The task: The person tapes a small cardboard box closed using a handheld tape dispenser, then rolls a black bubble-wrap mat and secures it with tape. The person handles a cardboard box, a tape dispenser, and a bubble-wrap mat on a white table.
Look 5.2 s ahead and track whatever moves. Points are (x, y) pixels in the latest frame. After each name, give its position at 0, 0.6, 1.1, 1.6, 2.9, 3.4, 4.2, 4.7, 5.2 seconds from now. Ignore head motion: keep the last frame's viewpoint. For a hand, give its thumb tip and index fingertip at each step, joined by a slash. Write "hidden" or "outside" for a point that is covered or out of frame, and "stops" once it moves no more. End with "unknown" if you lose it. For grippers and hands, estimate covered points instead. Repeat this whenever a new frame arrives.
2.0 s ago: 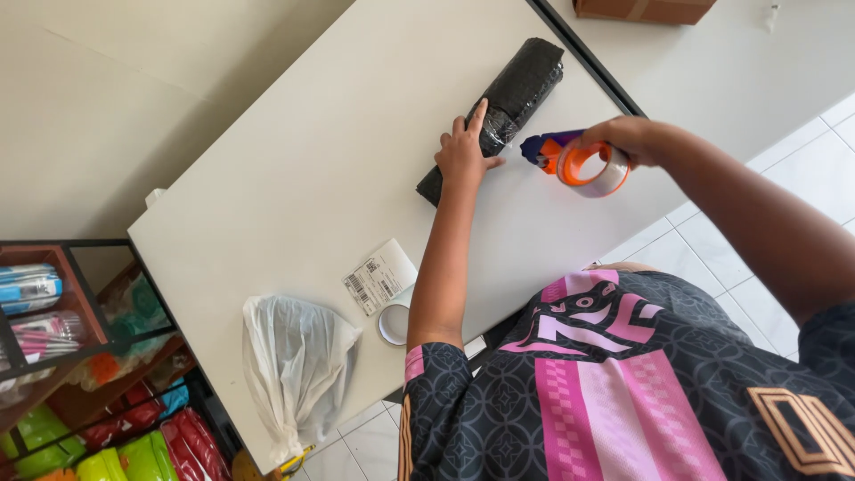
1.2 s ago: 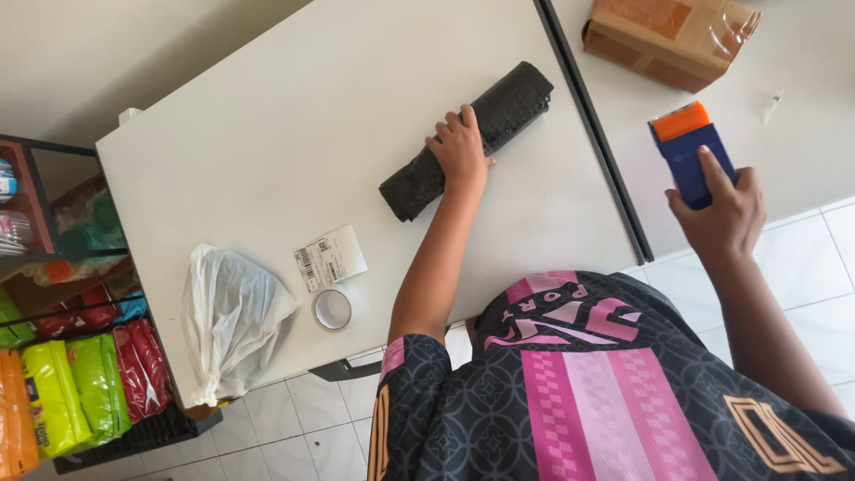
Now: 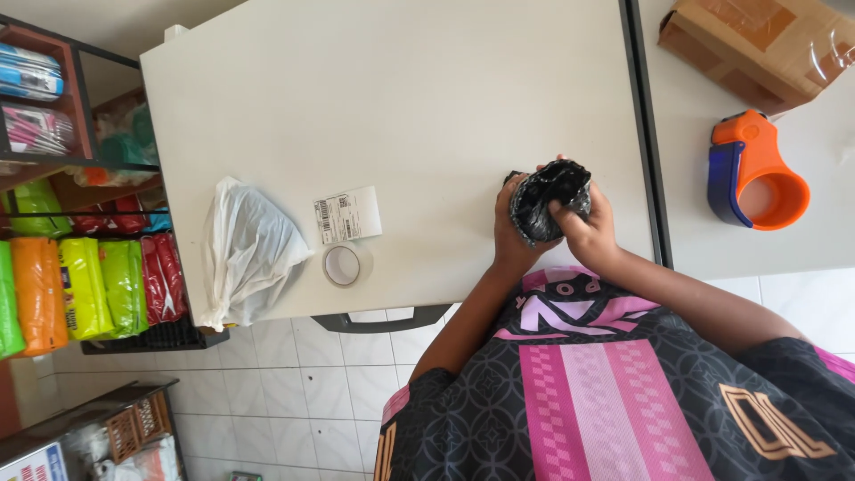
black bubble-wrap roll: (549, 200) (534, 187) (536, 195) (522, 191) (557, 197) (534, 188) (534, 184) (543, 181) (544, 178)
orange and blue tape dispenser: (753, 174) (753, 174) (753, 174) (753, 174) (667, 236) (579, 233) (555, 241) (576, 282) (559, 261)
left hand: (564, 228)/(513, 183) (536, 217)/(520, 213) (524, 202)/(527, 200) (519, 219)/(520, 191) (584, 228)/(581, 215) (575, 225)/(560, 211) (558, 232)/(533, 187) (548, 214)/(526, 160) (560, 205)/(528, 157)
right hand: (553, 206)/(558, 163) (554, 196)/(557, 151) (543, 193)/(535, 179) (535, 222)/(536, 191) (685, 283)/(727, 223) (588, 280)/(608, 229) (560, 289)/(578, 242) (569, 323)/(590, 281) (562, 286)/(576, 238)

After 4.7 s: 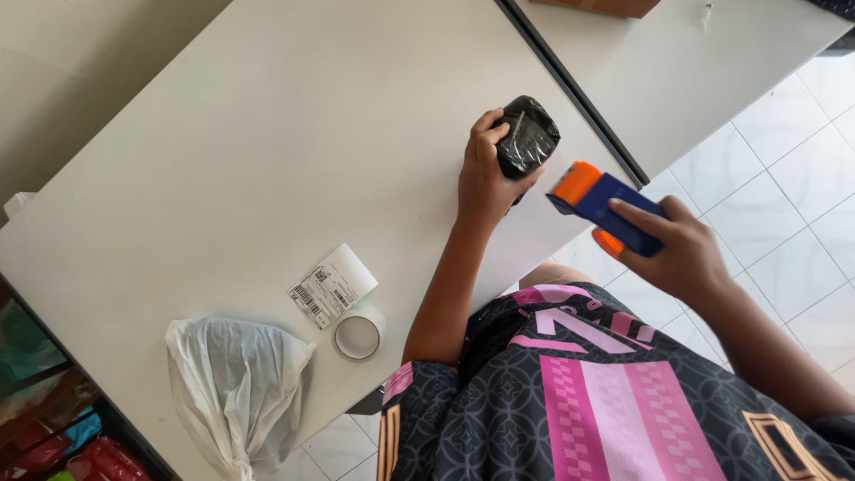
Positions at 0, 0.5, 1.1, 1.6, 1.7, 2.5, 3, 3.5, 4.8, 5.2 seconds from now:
black bubble-wrap roll: (526, 140) (527, 136) (520, 144) (552, 128) (543, 130) (505, 149) (514, 192) (564, 181) (566, 188) (574, 195)
orange and blue tape dispenser: (609, 210) (588, 195) (601, 211) (619, 182) (615, 183) (697, 108) (681, 59) (687, 62) stops
left hand: (543, 168)/(504, 128) (552, 153)/(505, 124) (542, 146)/(491, 123) (572, 136)/(534, 111) (565, 139)/(523, 113) (532, 156)/(468, 133) (442, 193)/(474, 162) (512, 182)/(536, 170) (534, 181)/(521, 186) (597, 192)/(559, 186)
right hand: (617, 252)/(615, 204) (597, 221)/(583, 174) (607, 249)/(600, 210) (626, 192)/(598, 161) (625, 188)/(595, 157) (686, 149)/(706, 112) (670, 108)/(660, 77) (578, 199)/(567, 144) (576, 162)/(546, 149) (584, 166)/(561, 170)

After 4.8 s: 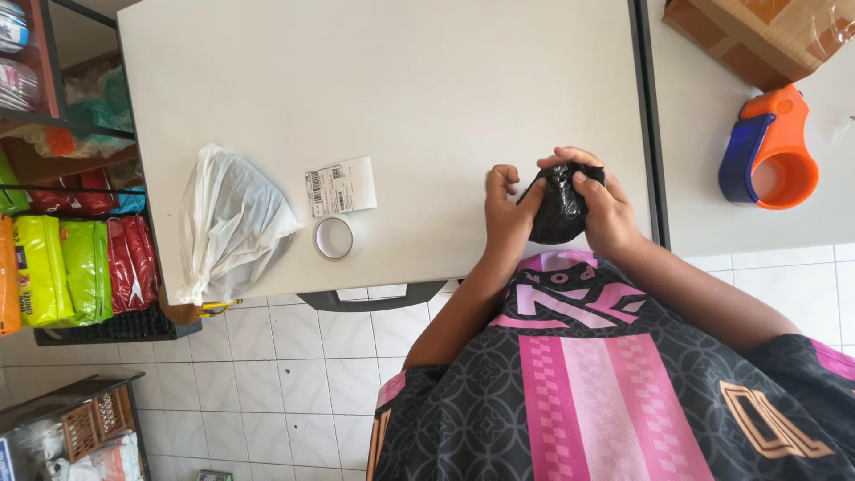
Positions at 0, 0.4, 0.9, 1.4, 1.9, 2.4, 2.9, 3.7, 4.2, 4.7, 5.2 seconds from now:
black bubble-wrap roll: (562, 202) (560, 209) (533, 202) (512, 220) (523, 225) (492, 239) (536, 231) (530, 230) (530, 238) (531, 230) (533, 230)
orange and blue tape dispenser: (768, 151) (768, 151) (768, 151) (768, 151) (768, 151) (768, 151) (768, 151) (640, 238) (588, 242) (607, 241) (619, 243)
left hand: (541, 183)/(527, 181) (576, 213)/(549, 191) (549, 189)/(529, 175) (532, 235)/(524, 229) (531, 237)/(525, 219) (499, 250)/(484, 240) (538, 241)/(535, 233) (540, 246)/(532, 238) (544, 263)/(541, 249) (560, 272)/(557, 267) (563, 267)/(558, 260)
right hand: (580, 180)/(560, 153) (587, 189)/(566, 182) (559, 198)/(544, 173) (522, 238)/(516, 218) (525, 238)/(527, 204) (497, 247)/(516, 201) (655, 193)/(681, 171) (669, 271)/(657, 215) (615, 262)/(607, 202) (642, 254)/(618, 255) (652, 261)/(633, 252)

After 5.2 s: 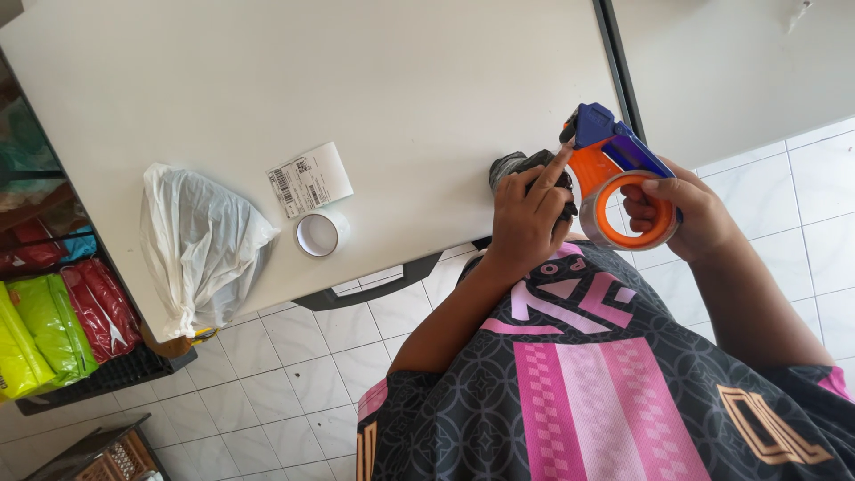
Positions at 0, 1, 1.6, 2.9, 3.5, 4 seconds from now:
black bubble-wrap roll: (529, 179) (528, 182) (527, 186) (530, 180) (543, 190) (549, 186)
orange and blue tape dispenser: (617, 174) (589, 169) (589, 168) (579, 156) (597, 160) (602, 158)
left hand: (565, 210)/(561, 204) (554, 220)/(546, 198) (543, 215)/(521, 190) (543, 153)/(541, 142) (574, 153)/(550, 127) (568, 138)/(560, 132)
right hand: (653, 185)/(630, 180) (614, 179)/(617, 130) (620, 184)/(617, 130) (594, 188)/(604, 132) (643, 162)/(608, 169) (648, 156)/(610, 172)

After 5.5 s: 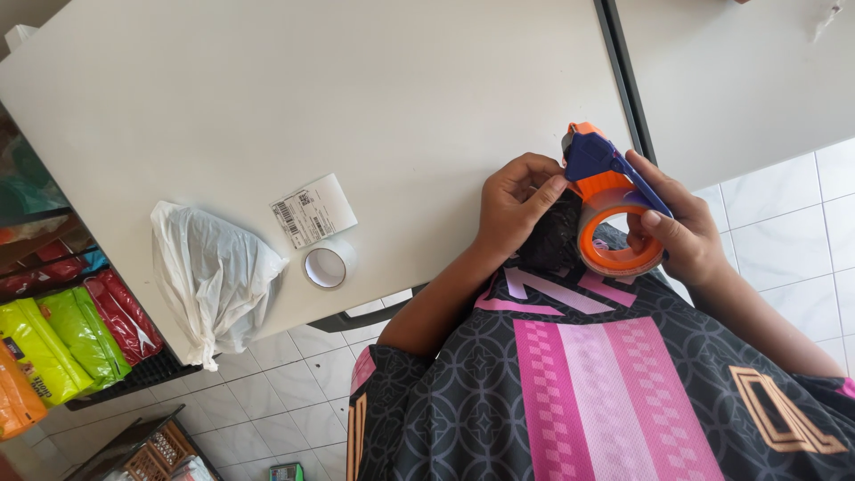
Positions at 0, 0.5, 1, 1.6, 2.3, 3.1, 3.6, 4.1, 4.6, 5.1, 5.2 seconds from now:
black bubble-wrap roll: (550, 235) (550, 235) (550, 235) (550, 235) (550, 235) (550, 235) (550, 235) (550, 235) (569, 233) (546, 275) (546, 275)
orange and blue tape dispenser: (612, 198) (613, 197) (615, 183) (621, 185) (624, 173) (622, 161) (624, 161) (615, 157) (696, 113) (616, 155) (607, 161)
left hand: (562, 181)/(561, 175) (556, 172)/(556, 172) (542, 172)/(554, 160) (563, 174)/(555, 174) (548, 176)/(557, 170) (550, 156)/(561, 142) (547, 159)/(548, 159) (573, 163)/(537, 164) (591, 203)/(557, 173) (581, 167)/(532, 173) (566, 161)/(523, 172)
right hand: (649, 218)/(631, 160) (654, 208)/(626, 160) (663, 175)/(629, 194) (672, 177)/(623, 173) (670, 149)/(635, 175) (666, 137)/(635, 163) (662, 136)/(641, 164) (669, 157)/(626, 172) (766, 124)/(704, 131) (671, 158)/(609, 134) (663, 163)/(607, 137)

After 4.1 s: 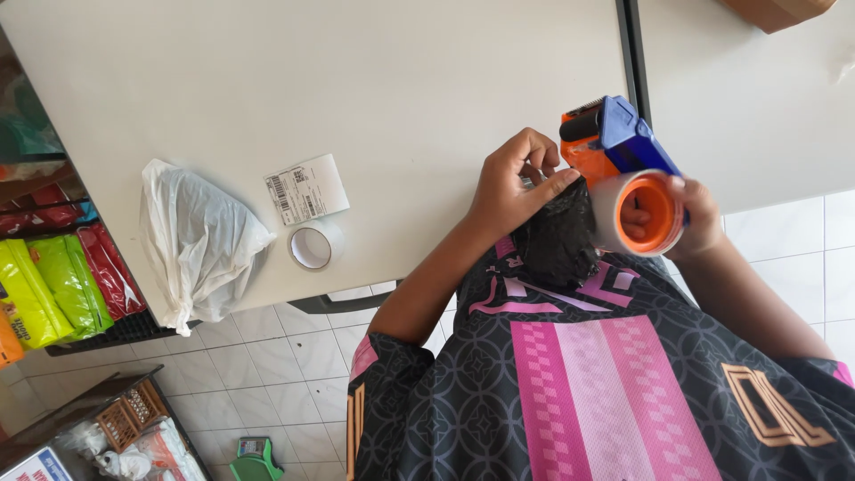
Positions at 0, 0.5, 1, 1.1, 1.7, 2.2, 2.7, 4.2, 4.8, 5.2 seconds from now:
black bubble-wrap roll: (554, 234) (557, 244) (514, 288) stops
orange and blue tape dispenser: (620, 174) (708, 139) (620, 171) (610, 176) (588, 174) (587, 176) (587, 179) (560, 181) (575, 152) (581, 175)
left hand: (574, 174)/(538, 170) (587, 217)/(557, 181) (580, 178)/(529, 177) (565, 169)/(519, 175) (532, 160)/(501, 166) (501, 158)/(495, 161) (520, 157)/(497, 164) (507, 161)/(486, 172) (524, 180)/(510, 186) (562, 207)/(501, 186)
right hand: (674, 180)/(628, 191) (778, 161)/(714, 159) (675, 181)/(616, 149) (666, 186)/(613, 152) (641, 196)/(598, 181) (639, 188)/(593, 169) (639, 185)/(594, 170) (616, 183)/(566, 190) (628, 164)/(581, 167) (619, 207)/(578, 159)

